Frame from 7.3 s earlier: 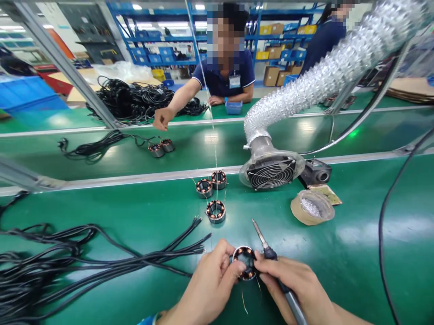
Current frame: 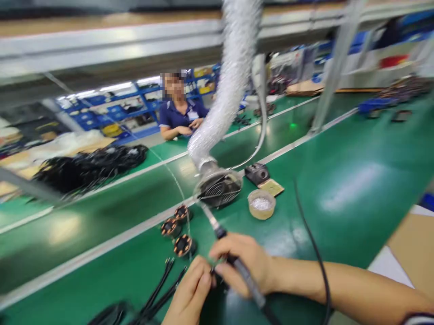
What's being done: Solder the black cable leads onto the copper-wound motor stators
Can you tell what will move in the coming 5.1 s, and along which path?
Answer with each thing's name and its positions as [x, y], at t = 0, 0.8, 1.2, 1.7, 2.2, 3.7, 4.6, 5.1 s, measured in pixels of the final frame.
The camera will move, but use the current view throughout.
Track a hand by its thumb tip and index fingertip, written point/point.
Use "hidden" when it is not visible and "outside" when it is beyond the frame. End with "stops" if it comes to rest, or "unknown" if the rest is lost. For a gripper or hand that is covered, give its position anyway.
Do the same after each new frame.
soldering iron: [236, 262] [233, 275] [228, 293] [236, 268] [238, 274] [264, 260] [255, 306] [255, 298]
copper-wound stator: [219, 277] hidden hidden [221, 277] [224, 277] [226, 271] stops
black cable: hidden outside outside outside outside stops
right hand: [223, 272]/[210, 266] [219, 274]/[212, 274] [216, 284]/[208, 287] [218, 267]/[207, 269] [222, 265]/[209, 269] [246, 262]/[238, 260] [246, 297]/[229, 291] [246, 291]/[230, 285]

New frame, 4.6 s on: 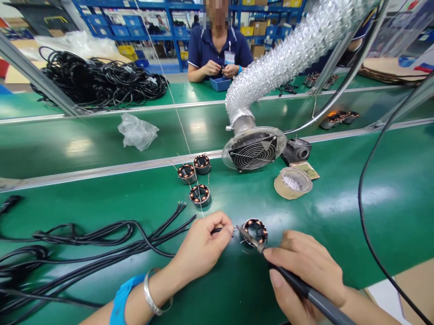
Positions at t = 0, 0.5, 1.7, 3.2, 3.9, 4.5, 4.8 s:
soldering iron: [298, 285] [303, 279] [274, 252] [325, 262] [329, 269] [274, 264] [274, 269]
black cable: [153, 247] [152, 247] [147, 252] [153, 256] stops
left hand: [230, 226]/[230, 237] [230, 227]/[229, 237] [238, 230]/[228, 241] [235, 231]/[230, 244] [236, 230]/[231, 243] [238, 236]/[231, 255] [238, 236]/[231, 252]
right hand: [278, 268]/[266, 259] [282, 264]/[270, 254] [252, 239]/[240, 233] [292, 255]/[278, 248] [299, 258]/[295, 236] [254, 242]/[240, 247] [255, 250]/[241, 252]

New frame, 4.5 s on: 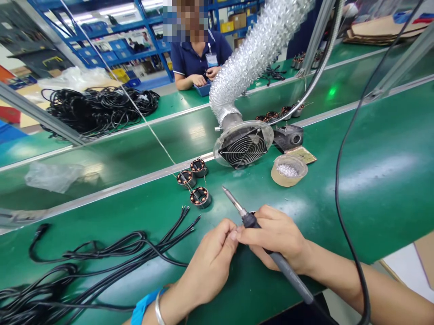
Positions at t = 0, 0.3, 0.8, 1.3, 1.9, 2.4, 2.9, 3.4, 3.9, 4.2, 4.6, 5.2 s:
soldering iron: [270, 250] [270, 254] [273, 253] [281, 238] [293, 246] [277, 240] [322, 247] [320, 247] [308, 289] [322, 286] [344, 238] [263, 234]
left hand: [237, 229]/[234, 247] [237, 230]/[233, 245] [242, 226]/[231, 242] [245, 222]/[235, 238] [243, 223]/[236, 238] [243, 225]/[234, 240] [239, 222]/[234, 236] [239, 223]/[235, 237] stops
right hand: [250, 233]/[236, 238] [253, 240]/[238, 243] [253, 239]/[243, 233] [258, 229]/[249, 224] [266, 226]/[255, 215] [255, 229]/[243, 227] [287, 237]/[277, 228] [285, 239]/[277, 234] [284, 266]/[268, 260] [291, 263]/[277, 257] [308, 212]/[308, 200] [254, 229]/[243, 228]

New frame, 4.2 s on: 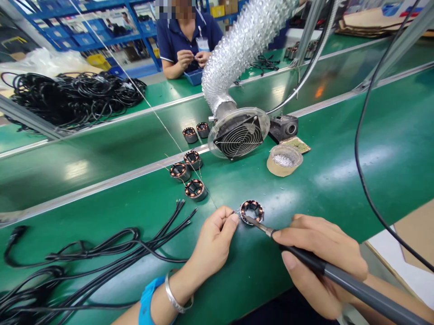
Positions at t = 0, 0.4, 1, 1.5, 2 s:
soldering iron: [322, 267] [341, 220] [261, 222] [265, 223] [266, 223]
black cable: [158, 256] [158, 258] [157, 256] [160, 251] [159, 246]
left hand: [239, 214]/[234, 229] [237, 214]/[232, 229] [240, 214]/[232, 227] [245, 216]/[239, 225] [241, 213]/[238, 220]
right hand: [290, 248]/[277, 243] [305, 198]/[305, 186] [252, 219]/[241, 218] stops

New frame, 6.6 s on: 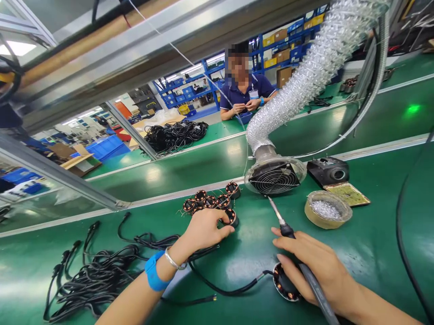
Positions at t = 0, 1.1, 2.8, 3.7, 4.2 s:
soldering iron: [302, 266] [287, 263] hidden hidden [286, 255]
copper-wound stator: [288, 282] [294, 314] stops
copper-wound stator: [229, 218] [264, 255] hidden hidden [266, 261]
black cable: [186, 302] hidden [166, 303] [220, 271] [246, 255]
left hand: [230, 225]/[228, 222] [261, 260]/[244, 266] [240, 304]/[249, 310] unknown
right hand: [288, 256]/[276, 246] [274, 271]/[266, 249] unknown

